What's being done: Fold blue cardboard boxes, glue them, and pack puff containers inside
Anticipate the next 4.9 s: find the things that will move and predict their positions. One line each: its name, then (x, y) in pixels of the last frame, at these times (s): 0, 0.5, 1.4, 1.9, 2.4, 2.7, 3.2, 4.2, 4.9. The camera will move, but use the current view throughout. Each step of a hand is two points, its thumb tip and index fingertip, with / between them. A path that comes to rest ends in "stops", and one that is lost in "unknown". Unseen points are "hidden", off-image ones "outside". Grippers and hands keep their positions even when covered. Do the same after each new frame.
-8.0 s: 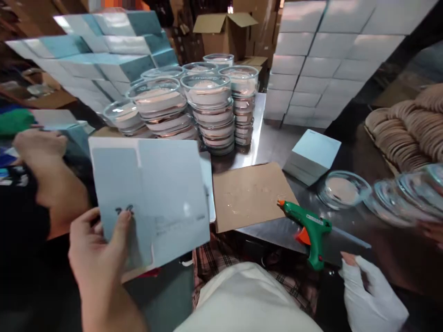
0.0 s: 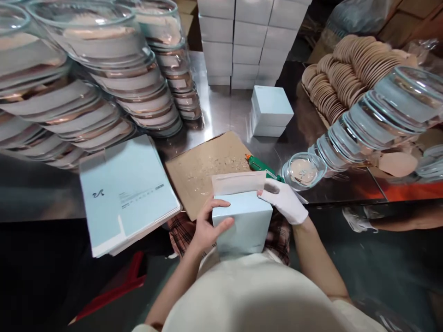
green hot glue gun: (263, 169) (263, 169) (263, 169) (263, 169) (263, 169) (263, 169) (263, 169) (279, 219) (275, 176)
light blue cardboard box: (242, 219) (240, 231) (215, 206) (234, 200) (253, 194) (241, 186) (237, 195) (246, 214) (238, 209)
round clear container with beige insert: (303, 171) (303, 171) (303, 171) (312, 147) (271, 173) (239, 192) hidden hidden hidden
left hand: (232, 219)/(226, 209) (225, 219)/(222, 215) (217, 221)/(192, 185) unknown
right hand: (259, 190)/(257, 181) (254, 221)/(243, 212) (306, 172)/(301, 161) (307, 163)/(313, 135) unknown

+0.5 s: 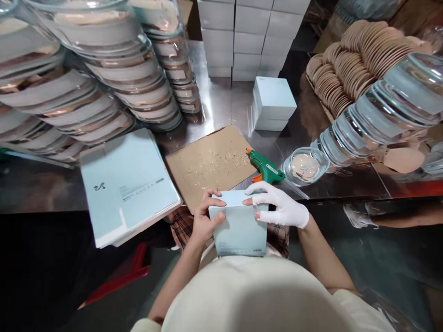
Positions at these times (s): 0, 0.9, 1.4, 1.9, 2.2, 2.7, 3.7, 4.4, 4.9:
green hot glue gun: (267, 170) (267, 170) (267, 170) (267, 170) (267, 170) (267, 170) (281, 213) (276, 169) (277, 161)
light blue cardboard box: (239, 224) (213, 199) (232, 192) (251, 186) (240, 179) (236, 188) (245, 206) (237, 202) (246, 212)
round clear container with beige insert: (305, 166) (305, 166) (315, 139) (271, 165) (238, 185) hidden hidden hidden hidden
left hand: (224, 211)/(222, 207) (216, 213)/(190, 177) unknown
right hand: (253, 214)/(242, 205) (308, 166)/(303, 154) (310, 156)/(316, 127) unknown

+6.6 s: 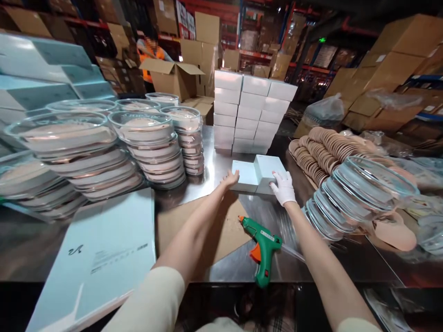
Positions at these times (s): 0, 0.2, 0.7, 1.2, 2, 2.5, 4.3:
light blue cardboard box: (238, 187) (240, 177) stops
light blue cardboard box blank: (100, 258) (100, 258) (100, 258) (100, 258) (98, 246) (82, 245) (224, 288)
brown cardboard work mat: (204, 235) (204, 235) (204, 241) (211, 241) (200, 248) stops
right hand: (271, 182)/(273, 173) (264, 197)/(266, 188) (270, 272)/(274, 264) (268, 264)/(272, 255) (263, 260)/(271, 259) (273, 254)/(278, 246) (242, 328)/(235, 283)

